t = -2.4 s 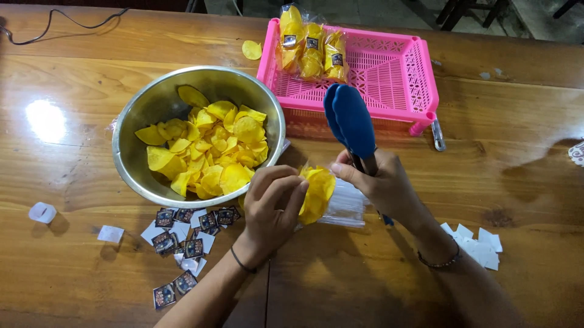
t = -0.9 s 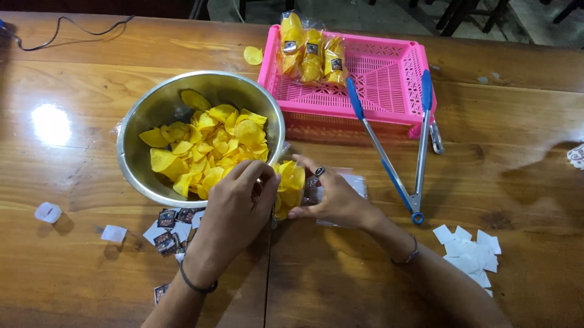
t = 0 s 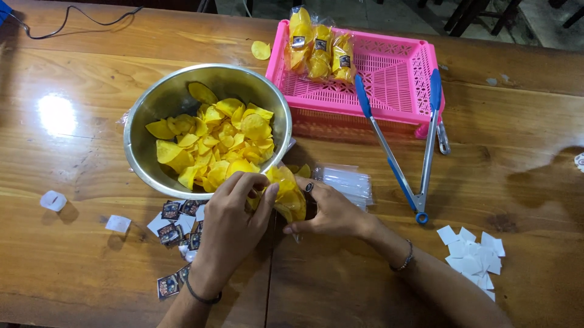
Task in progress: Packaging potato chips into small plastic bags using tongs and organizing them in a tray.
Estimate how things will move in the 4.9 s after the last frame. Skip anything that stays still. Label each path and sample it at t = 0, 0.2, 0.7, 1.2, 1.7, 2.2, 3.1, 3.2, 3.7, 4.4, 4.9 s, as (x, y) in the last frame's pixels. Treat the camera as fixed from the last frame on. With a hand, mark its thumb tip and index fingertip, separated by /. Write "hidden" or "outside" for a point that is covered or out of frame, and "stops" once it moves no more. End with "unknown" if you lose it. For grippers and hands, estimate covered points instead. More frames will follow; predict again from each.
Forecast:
clear bag filled with chips: (287, 195) (287, 194) (293, 186) (296, 196) (297, 203) (296, 206) (297, 207) (297, 207) (294, 200) stops
black label sticker: hidden hidden hidden hidden hidden hidden (192, 240) (192, 243) (216, 238) (277, 235) (282, 244)
left hand: (277, 187)/(267, 185) (272, 188)/(263, 190) (266, 192)/(260, 191) (248, 200)/(244, 199) (225, 225)/(219, 222) (227, 224)/(220, 205) (202, 248)/(199, 227) (203, 247)/(199, 233) (216, 250)/(216, 242) (279, 247)/(270, 224) (274, 241)/(276, 234)
right hand: (281, 235)/(278, 180) (286, 231)/(281, 183) (280, 224)/(296, 173) (281, 219)/(295, 175) (281, 214)/(306, 171) (285, 207)/(302, 167) (288, 209)/(298, 168) (288, 209)/(298, 169) (292, 216)/(291, 195) (287, 242)/(277, 223) (289, 245)/(285, 241)

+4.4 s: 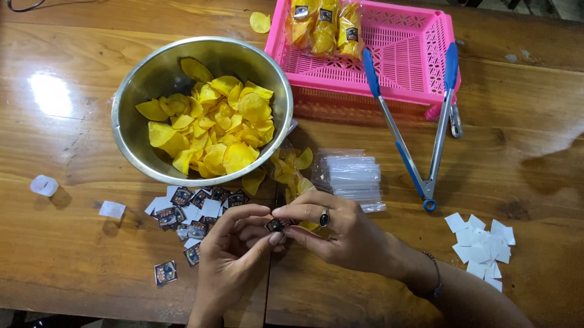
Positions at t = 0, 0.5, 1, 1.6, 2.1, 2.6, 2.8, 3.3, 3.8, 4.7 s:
clear bag filled with chips: (294, 185) (294, 185) (294, 185) (294, 185) (294, 185) (294, 185) (294, 185) (294, 185) (300, 192) (345, 196)
black label sticker: (276, 225) (280, 235) (284, 176) (453, 207) (317, 206) (301, 200) (302, 197) (301, 196) (305, 199) hidden
white square sticker backing: (276, 227) (278, 232) (297, 228) (423, 239) stops
left hand: (278, 238)/(268, 213) (272, 231)/(274, 224) (291, 230)/(289, 220) (310, 257)/(310, 252) (308, 253)/(298, 225) (309, 248)/(293, 206) (311, 249)/(300, 205) (310, 252)/(300, 207) (288, 195)/(270, 165) (339, 229)/(335, 180)
right hand: (286, 233)/(274, 214) (288, 237)/(283, 233) (299, 227)/(299, 180) (429, 238)/(455, 217) (346, 234)/(327, 209) (328, 215)/(311, 201) (325, 215)/(312, 197) (305, 232)/(310, 210) (299, 146)/(304, 144) (337, 222)/(347, 161)

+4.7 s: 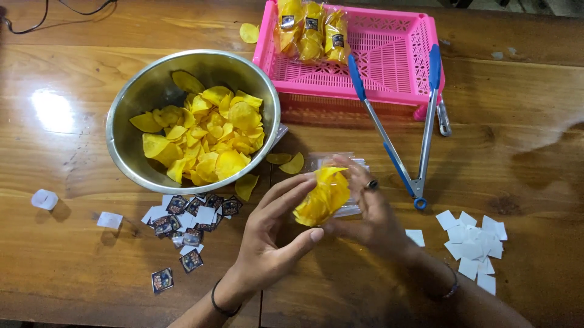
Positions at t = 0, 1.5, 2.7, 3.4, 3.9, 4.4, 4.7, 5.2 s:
clear bag filled with chips: (322, 196) (362, 34) (361, 33) (395, 0) (398, 0) (363, 35) stops
left hand: (321, 228)/(316, 182) (357, 233)/(362, 206) (354, 232)/(361, 208) (355, 237)/(361, 214) stops
right hand: (323, 223)/(332, 163) (362, 18)/(362, 33) (349, 31)/(364, 27) (379, 9)/(393, 2) (380, 7)/outside (351, 35)/(366, 30) (349, 33)/(361, 32) (350, 23)/(369, 26)

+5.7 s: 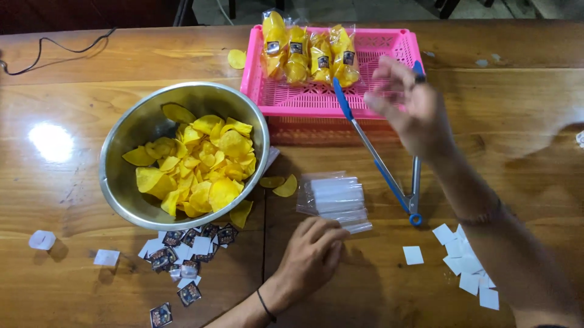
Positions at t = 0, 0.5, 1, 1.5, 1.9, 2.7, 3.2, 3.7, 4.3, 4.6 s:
empty clear plastic bag: hidden hidden hidden hidden hidden hidden hidden (346, 197) (335, 204) (334, 201)
stack of clear plastic bags: (336, 201) (337, 206) (335, 205) (335, 206) (336, 207) (343, 207) (349, 207) stops
left hand: (341, 242)/(347, 233) (337, 239)/(336, 220) (330, 230)/(332, 216) (328, 228)/(325, 209) (326, 228)/(323, 211) (328, 229)/(325, 211) (328, 230)/(326, 212) (330, 229)/(328, 213) (326, 227)/(323, 205) (319, 236)/(317, 215)
right hand: (369, 98)/(379, 63) (370, 213)/(364, 202) (351, 228)/(344, 206) (352, 225)/(347, 206) (358, 219)/(352, 207) (369, 211)/(364, 200) (378, 206)/(372, 191) (365, 215)/(368, 210) (344, 224)/(338, 198) (344, 224)/(338, 199)

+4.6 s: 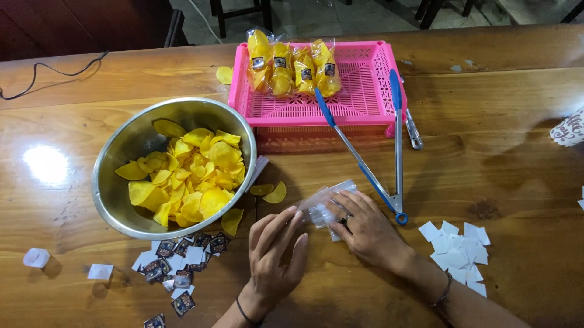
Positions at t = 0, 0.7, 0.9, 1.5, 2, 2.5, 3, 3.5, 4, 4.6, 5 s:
empty clear plastic bag: (318, 202) (318, 281) (329, 270) (328, 294) (319, 276) (305, 300) (338, 318) (347, 284) (326, 287) (330, 278) (331, 257)
left hand: (301, 235)/(298, 214) (288, 237)/(280, 235) (296, 243)/(286, 237) (296, 304)/(301, 302) (274, 272)/(279, 273) (293, 288)/(277, 304) (322, 327)/(321, 300) (324, 303)/(311, 309) (301, 284)/(299, 283) (297, 274)/(295, 276) (296, 262)/(294, 262)
right hand: (330, 225)/(323, 201) (369, 223)/(355, 206) (351, 301)/(335, 236) (370, 284)/(371, 273) (365, 273)/(360, 280) (353, 289)/(355, 276) (368, 327)/(339, 306) (385, 291)/(352, 259) (357, 278)/(354, 274) (368, 277)/(369, 269) (373, 259)/(378, 244)

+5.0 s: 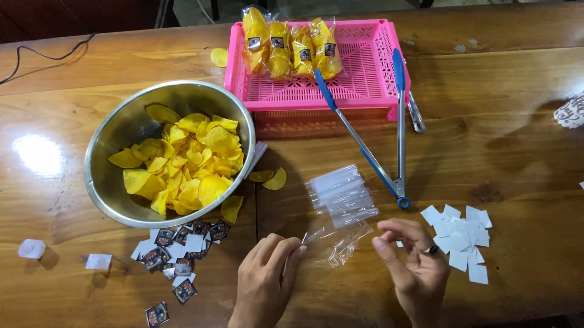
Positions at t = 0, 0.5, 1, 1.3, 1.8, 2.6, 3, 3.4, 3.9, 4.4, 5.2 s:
blue-tipped metal tongs: (378, 132) (378, 132) (378, 132) (378, 132) (378, 132) (378, 132) (382, 122) (340, 131) (294, 127) (294, 152) (257, 149)
empty clear plastic bag: (336, 242) (333, 254) (348, 283) (330, 303) (339, 305) (310, 274) (304, 273) (301, 272) (304, 273) (287, 265) (292, 263)
left hand: (300, 248)/(298, 247) (305, 255)/(300, 256) (315, 274)/(314, 267) (313, 280)/(310, 267) (342, 322)/(351, 275) (312, 284)/(300, 248) (314, 283)/(299, 252) (310, 281)/(295, 256) (309, 283)/(299, 259) (301, 274)/(282, 249) (299, 269)/(286, 249)
right hand: (378, 244)/(382, 228) (364, 259)/(366, 253) (346, 317)/(333, 292) (343, 323)/(316, 309) (344, 316)/(325, 295) (389, 194)/(423, 148) (388, 172)/(402, 157) (369, 182)/(377, 136) (322, 146)/(331, 121) (346, 178)/(334, 155) (293, 151)/(313, 151)

